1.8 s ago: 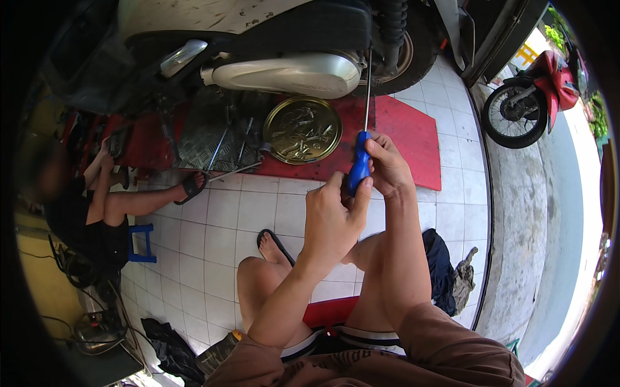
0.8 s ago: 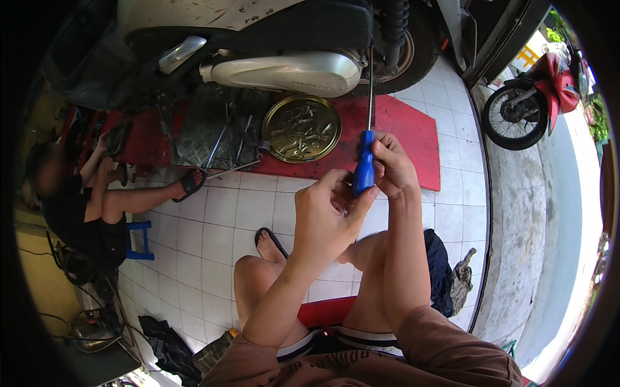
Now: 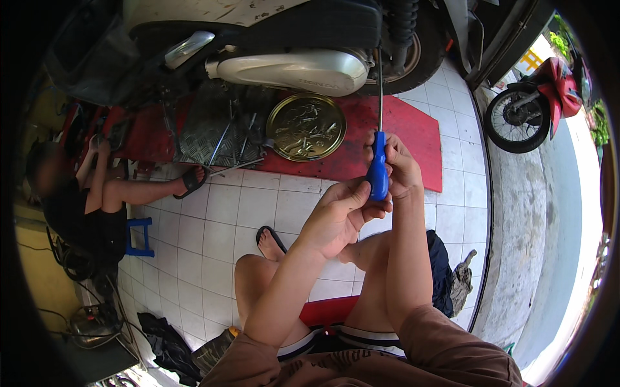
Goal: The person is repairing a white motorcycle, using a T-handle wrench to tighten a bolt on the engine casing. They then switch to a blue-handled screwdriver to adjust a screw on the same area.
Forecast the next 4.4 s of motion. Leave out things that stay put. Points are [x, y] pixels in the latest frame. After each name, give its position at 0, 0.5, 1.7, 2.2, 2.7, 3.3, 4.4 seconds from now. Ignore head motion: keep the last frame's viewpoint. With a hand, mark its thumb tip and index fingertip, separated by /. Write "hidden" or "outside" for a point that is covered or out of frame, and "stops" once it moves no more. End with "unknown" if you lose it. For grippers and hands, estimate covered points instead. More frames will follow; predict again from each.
left hand: [368, 180]/[384, 184] [361, 175]/[378, 180] [374, 184]/[377, 180] [368, 184]/[374, 177] [372, 188]/[378, 187] [375, 197]/[377, 187] [376, 196]/[376, 173]

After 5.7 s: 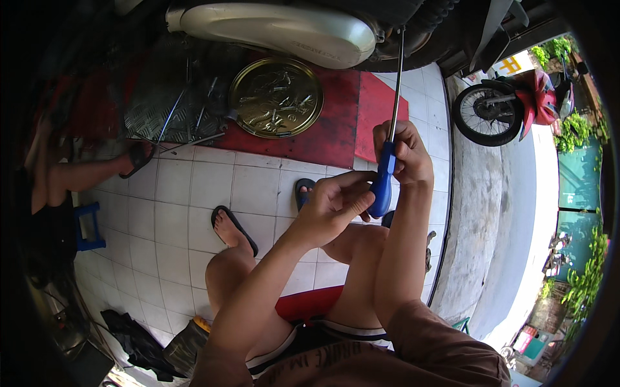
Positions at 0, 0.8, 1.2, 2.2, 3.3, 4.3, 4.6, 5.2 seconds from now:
blue-handled screwdriver: [388, 148] [377, 143] [377, 144] [338, 181] [367, 179] [412, 109] [397, 102] [476, 94]
left hand: [375, 197]/[380, 182] [367, 188]/[375, 177] [366, 184]/[378, 179] [358, 201]/[362, 209] [354, 231]/[344, 213] [413, 183]/[400, 169] [401, 175]/[389, 164] [458, 145]/[468, 162]
right hand: [403, 147]/[381, 144] [370, 115]/[380, 132] [413, 53]/[406, 36] [325, 107]/[310, 103] [408, 89]/[397, 66] [415, 69]/[393, 48] [401, 65]/[383, 45] [478, 115]/[433, 56]

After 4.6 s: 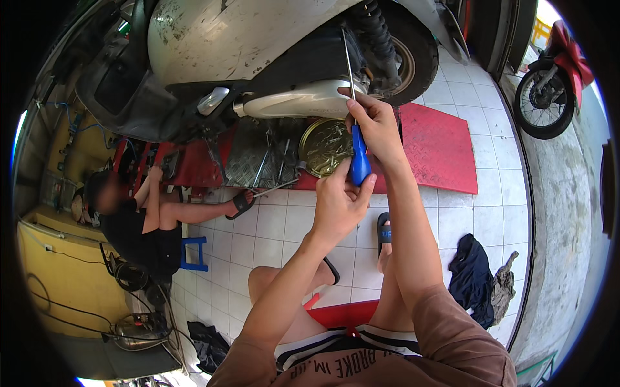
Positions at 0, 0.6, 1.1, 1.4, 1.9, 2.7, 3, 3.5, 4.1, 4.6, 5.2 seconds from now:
blue-handled screwdriver: [356, 128] [333, 106] [315, 103] [326, 102] [333, 108] [335, 114] [332, 118] [339, 114] [335, 110] [342, 114] [341, 107]
left hand: [373, 177]/[366, 172] [298, 142]/[349, 146] [281, 143]/[333, 156] [312, 144]/[322, 166] [337, 154]/[335, 180] [307, 157]/[345, 189] [310, 162]/[349, 184] [322, 161]/[340, 194] [330, 164]/[339, 190] [342, 161]/[336, 182] [355, 158]/[346, 187]
right hand: [348, 102]/[340, 93] [350, 114]/[317, 100] [332, 109]/[305, 105] [334, 109]/[315, 117] [346, 106]/[322, 112] [344, 122]/[320, 112] [335, 117]/[318, 119] [355, 118]/[326, 114] [350, 118]/[319, 106] [362, 126]/[324, 111] [358, 120]/[325, 116]

